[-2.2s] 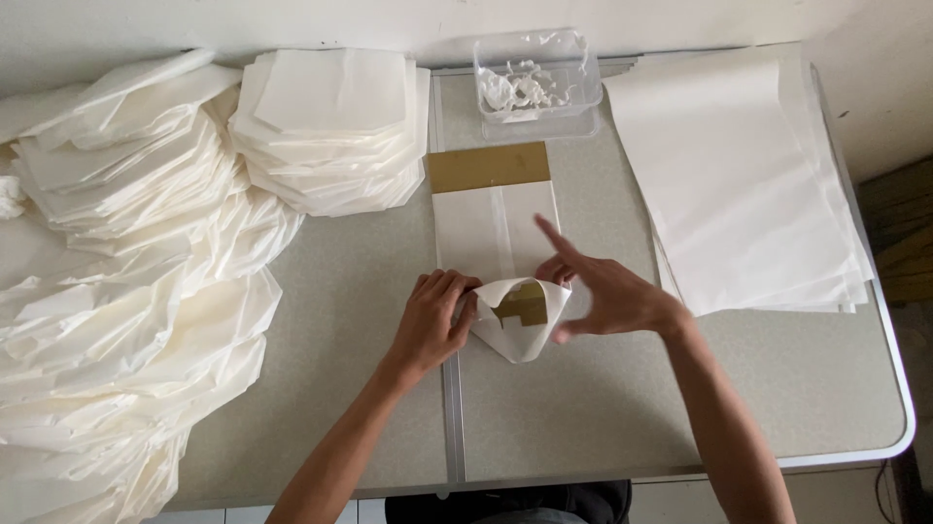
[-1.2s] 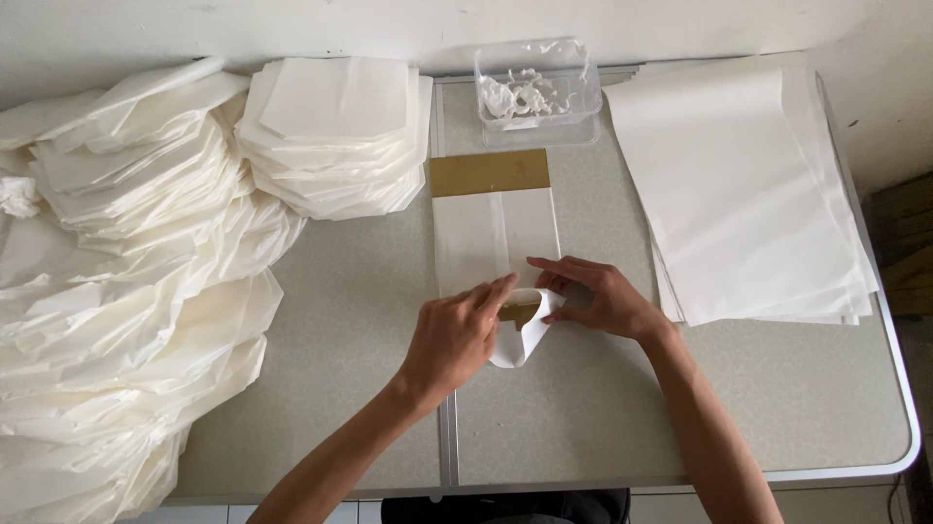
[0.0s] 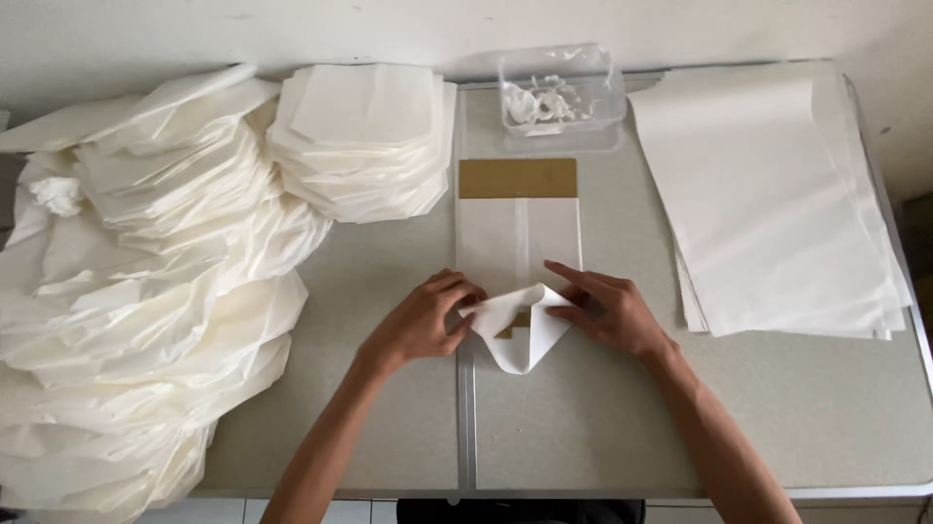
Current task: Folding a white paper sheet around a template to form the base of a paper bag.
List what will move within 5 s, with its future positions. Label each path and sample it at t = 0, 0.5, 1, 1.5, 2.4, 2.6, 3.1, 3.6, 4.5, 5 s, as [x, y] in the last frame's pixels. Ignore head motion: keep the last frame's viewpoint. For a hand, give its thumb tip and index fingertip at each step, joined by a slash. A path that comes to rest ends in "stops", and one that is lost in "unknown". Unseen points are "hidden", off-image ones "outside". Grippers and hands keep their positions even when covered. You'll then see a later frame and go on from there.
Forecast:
left hand: [471, 318]/[484, 299] [476, 329]/[486, 282] [480, 331]/[484, 290] [481, 325]/[483, 294] [514, 287]/[489, 274] [520, 271]/[491, 261] [524, 266]/[510, 245] [520, 257]/[507, 245] [512, 250]/[503, 250] [508, 265]/[504, 259]
right hand: [553, 315]/[547, 263] [550, 312]/[548, 257] [524, 296]/[489, 275] [506, 282]/[589, 212] [553, 287]/[559, 241] [543, 279]/[560, 227] [527, 265]/[580, 188] [523, 311]/[569, 222] [455, 319]/[485, 218] [467, 318]/[498, 217]

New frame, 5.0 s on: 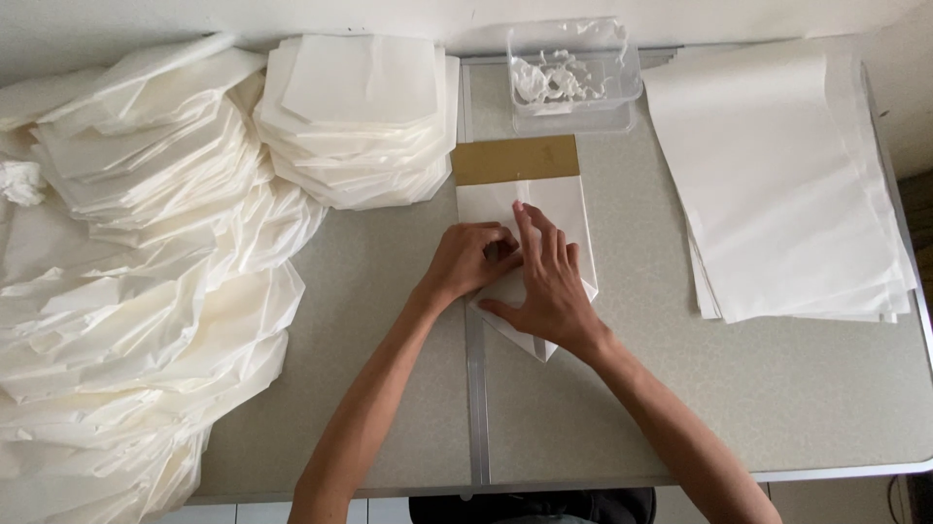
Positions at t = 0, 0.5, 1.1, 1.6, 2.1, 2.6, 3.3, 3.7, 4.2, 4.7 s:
left hand: [522, 253]/[517, 247] [524, 251]/[517, 251] [530, 251]/[519, 251] [523, 272]/[524, 243] [527, 246]/[521, 243] [539, 242]/[533, 244] stops
right hand: [479, 310]/[515, 203] [483, 310]/[511, 204] [513, 385]/[531, 261] [544, 257]/[548, 202] [548, 254]/[546, 216] [547, 252]/[552, 241] [547, 249]/[549, 223] [553, 249]/[548, 225] stops

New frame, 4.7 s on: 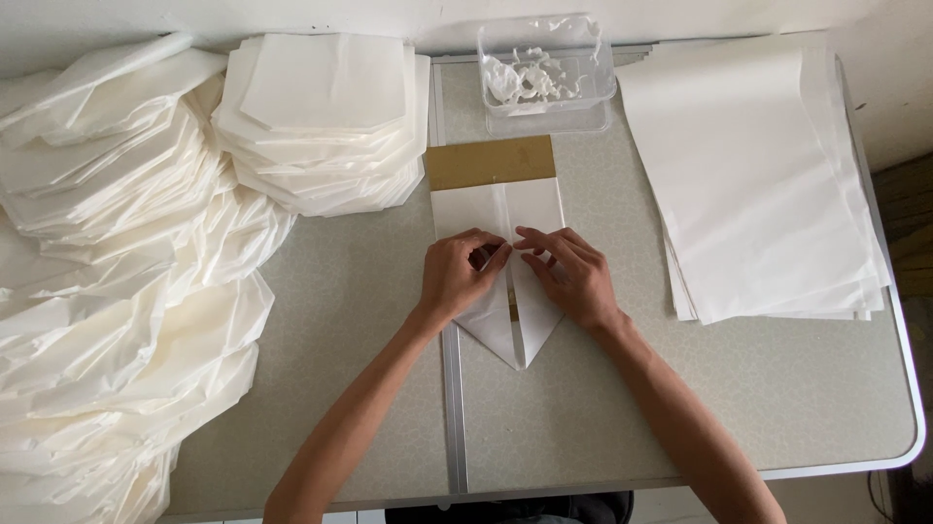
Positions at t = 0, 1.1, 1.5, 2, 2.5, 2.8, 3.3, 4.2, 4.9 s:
left hand: [516, 245]/[504, 248] [515, 248]/[510, 243] [480, 286]/[489, 215] [498, 262]/[497, 221] [493, 273]/[500, 219] [504, 263]/[499, 221] [496, 274]/[500, 213] [495, 259]/[496, 214] [495, 262]/[489, 203]

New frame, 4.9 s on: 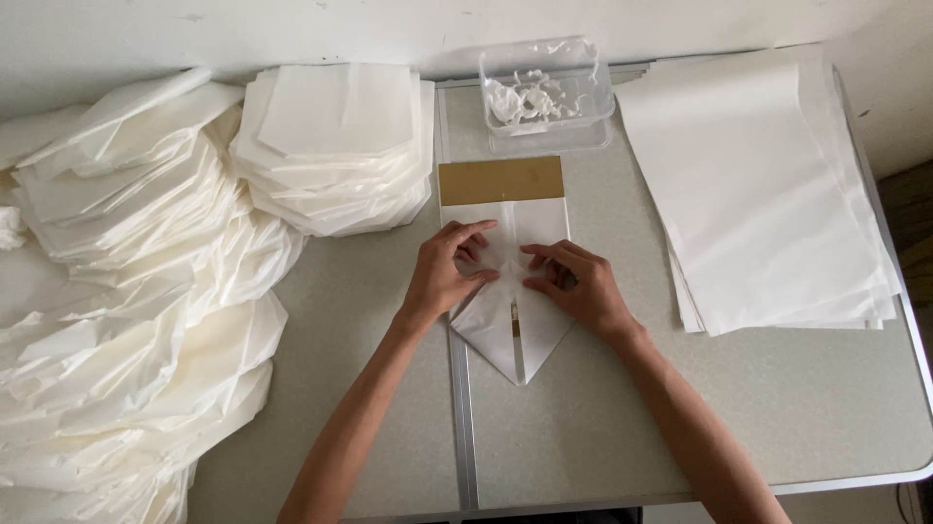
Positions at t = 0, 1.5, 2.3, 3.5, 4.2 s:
left hand: [501, 279]/[494, 221] [501, 276]/[509, 258] [513, 270]/[508, 260] [519, 268]/[508, 266] [518, 265]/[509, 267]
right hand: [528, 282]/[526, 250] [533, 284]/[529, 243] [515, 146]/[519, 114] [538, 279]/[530, 258] [553, 276]/[525, 279]

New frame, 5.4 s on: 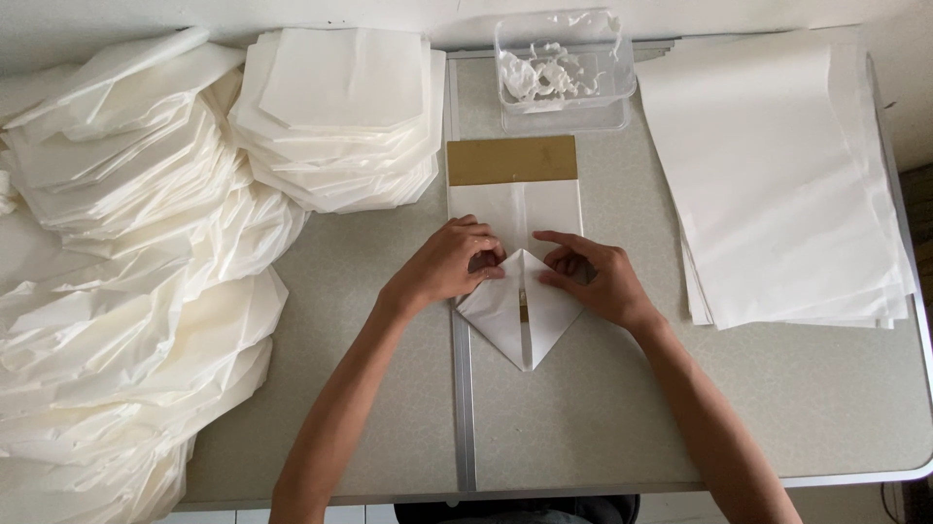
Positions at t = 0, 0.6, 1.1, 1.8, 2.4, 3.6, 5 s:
left hand: [507, 278]/[496, 266] [494, 278]/[489, 272] [495, 274]/[495, 268] [511, 295]/[502, 268] [499, 273]/[498, 264] [519, 310]/[508, 278] [503, 303]/[507, 280]
right hand: [540, 279]/[538, 236] [544, 277]/[538, 231] [542, 275]/[540, 230] [544, 291]/[540, 234] [540, 277]/[542, 229] [560, 294]/[544, 251] [532, 310]/[518, 271]

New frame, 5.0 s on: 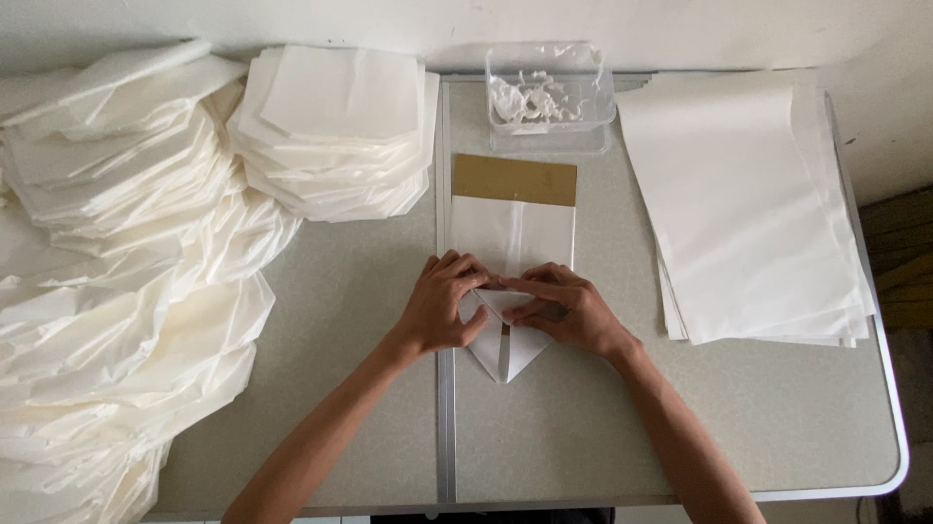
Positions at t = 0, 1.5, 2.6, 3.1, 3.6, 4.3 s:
left hand: [489, 314]/[492, 291] [507, 305]/[491, 305] [461, 295]/[501, 278] [510, 326]/[499, 299] stops
right hand: [516, 320]/[504, 282] [510, 318]/[514, 254] [513, 316]/[512, 264] [518, 300]/[511, 261] [513, 304]/[516, 257] [523, 300]/[515, 255]

